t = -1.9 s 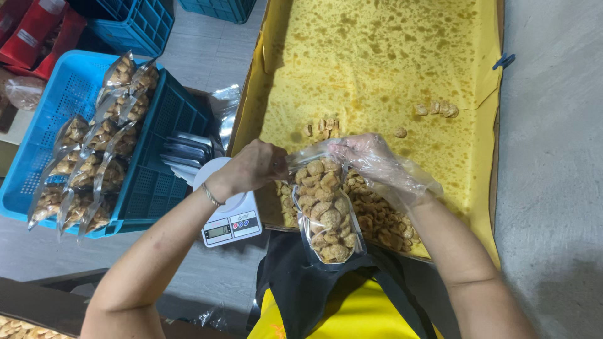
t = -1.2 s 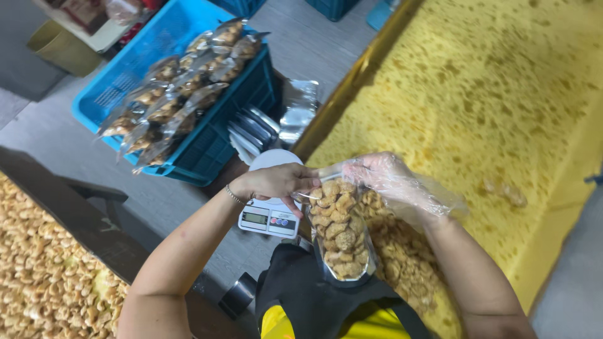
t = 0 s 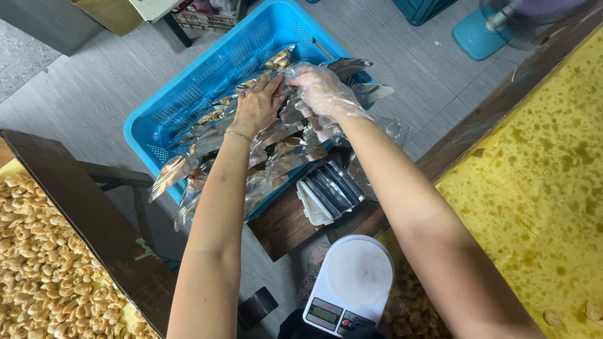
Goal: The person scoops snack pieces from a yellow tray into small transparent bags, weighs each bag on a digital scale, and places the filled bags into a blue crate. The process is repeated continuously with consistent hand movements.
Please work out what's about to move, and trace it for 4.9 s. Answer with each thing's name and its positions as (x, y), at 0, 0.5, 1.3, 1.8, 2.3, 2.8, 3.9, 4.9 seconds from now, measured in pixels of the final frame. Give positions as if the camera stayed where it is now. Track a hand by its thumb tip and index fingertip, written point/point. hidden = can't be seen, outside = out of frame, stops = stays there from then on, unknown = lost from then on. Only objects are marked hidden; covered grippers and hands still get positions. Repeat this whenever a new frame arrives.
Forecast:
clear snack pouch with silver back: (285, 99) (324, 83) stops
clear snack pouch with silver back: hidden hidden (300, 171) (319, 160) (470, 247) (521, 265) (505, 307) (517, 315)
left hand: (281, 97)/(278, 74) (323, 192)/(314, 175) (302, 174)/(299, 172) (314, 170)/(318, 166) (482, 285)/(482, 277) (491, 292)/(486, 286) (466, 257)/(463, 227) (475, 250)/(469, 234)
right hand: (304, 88)/(290, 83) (367, 122)/(362, 109) (389, 179)/(384, 167) (426, 186)/(420, 175) (520, 302)/(499, 295) (508, 304)/(496, 300) outside/(543, 338) outside

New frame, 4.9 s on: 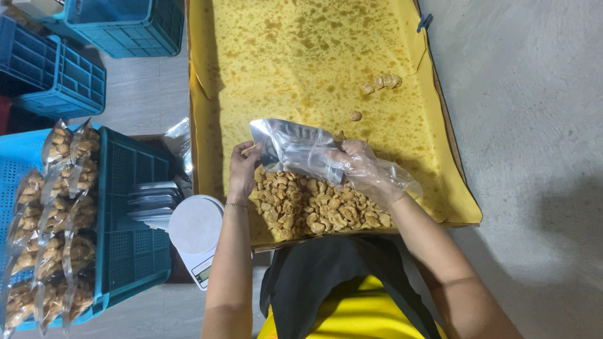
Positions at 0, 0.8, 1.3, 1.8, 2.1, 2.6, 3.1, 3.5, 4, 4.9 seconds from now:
clear snack pouch with silver back: (297, 150) (313, 137) (287, 151) (281, 157) (284, 158) (283, 160) (332, 162) (334, 155) (333, 154) (269, 176)
handful of golden snack pieces: hidden hidden hidden hidden hidden (336, 209) (357, 127) (357, 135) hidden hidden
left hand: (260, 146)/(254, 142) (296, 135)/(312, 125) (270, 163)/(281, 133) (265, 170)/(275, 139) (267, 172)/(277, 143) (268, 174)/(278, 144) (330, 175)/(324, 143) (341, 172)/(323, 139) (328, 162)/(322, 136) (260, 189)/(260, 161)
right hand: (327, 155)/(321, 160) (321, 145)/(311, 122) (337, 198)/(358, 165) (329, 222)/(331, 196) (326, 221)/(322, 198) (336, 224)/(335, 204) (354, 145)/(354, 123) (365, 137)/(357, 115) (351, 131)/(338, 123) (317, 229)/(303, 210)

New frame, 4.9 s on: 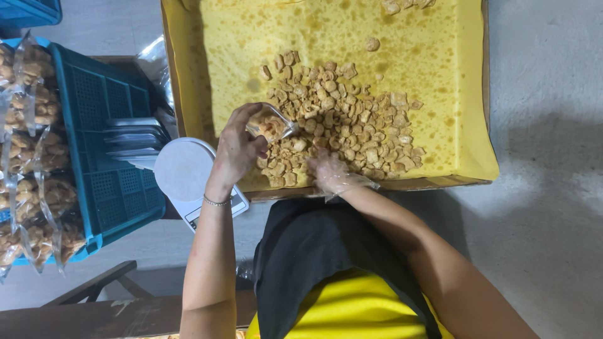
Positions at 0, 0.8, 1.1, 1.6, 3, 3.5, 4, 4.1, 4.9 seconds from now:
clear snack pouch with silver back: (271, 125) (327, 112) (339, 101) (329, 103) (323, 104) (349, 101) (336, 97) (329, 109) (299, 117)
handful of golden snack pieces: hidden (353, 88) (345, 98) hidden hidden hidden hidden hidden hidden
handful of golden snack pieces: hidden hidden hidden hidden (386, 114) (372, 90) hidden hidden hidden
left hand: (261, 141)/(259, 106) (333, 125)/(323, 85) (343, 118)/(330, 76) (325, 107)/(339, 77) (319, 114)/(336, 77) (358, 120)/(350, 78) (322, 114)/(334, 80) (305, 119)/(327, 89) (283, 134)/(288, 98)
right hand: (321, 179)/(307, 157) (388, 81)/(371, 65) (367, 66)/(367, 54) (424, 113)/(426, 103) (382, 104)/(379, 81) (396, 91)/(384, 73) (444, 57)/(416, 63) (428, 59)/(413, 57) (353, 132)/(352, 115)

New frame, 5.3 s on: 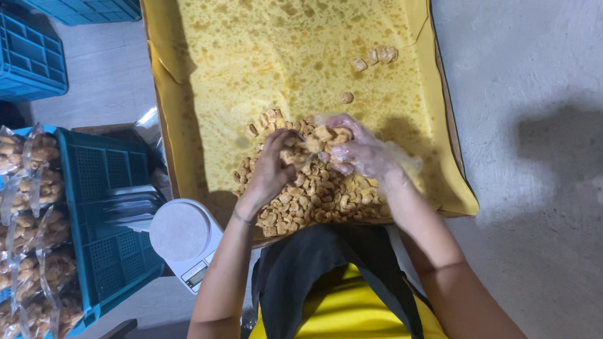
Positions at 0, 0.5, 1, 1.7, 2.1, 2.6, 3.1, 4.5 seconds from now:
clear snack pouch with silver back: (299, 155) (303, 147) (286, 152) (268, 162) (267, 154) (274, 141) (260, 159) (89, 281)
handful of golden snack pieces: (329, 139) (306, 145) hidden hidden hidden hidden hidden hidden
left hand: (296, 170)/(292, 132) (296, 160)/(299, 131) (280, 165)/(283, 134) (254, 180)/(259, 147) (257, 173)/(260, 141) (267, 156)/(271, 125) (246, 174)/(251, 141) (45, 305)/(24, 291)
right hand: (341, 164)/(328, 139) (304, 116)/(306, 108) (301, 117)/(308, 109) (332, 137)/(329, 126) (316, 148)/(313, 137) (310, 130)/(304, 107) (322, 107)/(319, 85) (237, 178)/(230, 169)

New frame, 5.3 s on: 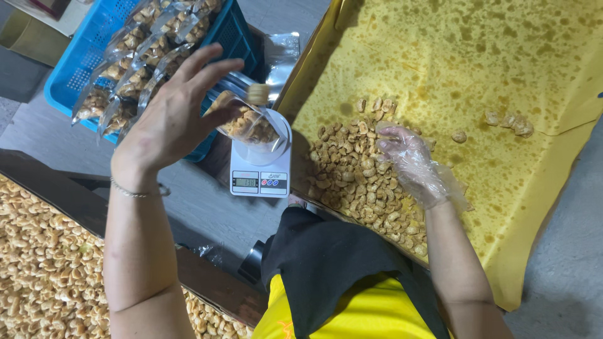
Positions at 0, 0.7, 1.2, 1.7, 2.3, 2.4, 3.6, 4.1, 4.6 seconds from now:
clear snack pouch with silver back: (249, 124) (332, 69) (433, 79) (419, 92) (414, 94) (412, 94) (399, 190) (395, 198) (396, 197)
left hand: (235, 119)/(231, 81) (301, 34)/(287, 38) (446, 45)/(429, 44) (401, 73)/(414, 61) (397, 65)/(392, 69) (401, 75)/(397, 74) (401, 147)/(387, 146) (399, 150)/(393, 153) (394, 144)/(389, 145)
right hand: (379, 143)/(377, 132) (374, 136)/(357, 128) (434, 128)/(417, 132) (425, 137)/(409, 136) (423, 139)/(407, 137) (421, 141)/(405, 139) (439, 173)/(423, 131) (415, 158)/(401, 148) (422, 154)/(412, 139)

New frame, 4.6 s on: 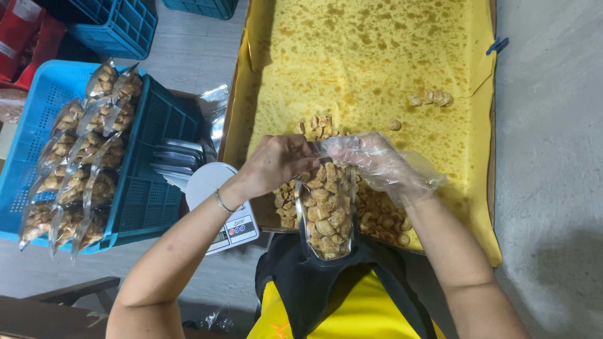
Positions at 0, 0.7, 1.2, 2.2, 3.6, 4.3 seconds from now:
clear snack pouch with silver back: (327, 202) (318, 206) (299, 215) (185, 171) (31, 89) (31, 89)
left hand: (311, 156)/(309, 158) (311, 152)/(313, 148) (271, 185)/(262, 181) (139, 162)/(152, 147) (154, 159)/(146, 158) (187, 184)/(188, 185)
right hand: (332, 157)/(323, 146) (323, 155)/(317, 155) (299, 164)/(291, 164) (156, 133)/(150, 133) (162, 86)/(158, 77) (204, 137)/(199, 130)

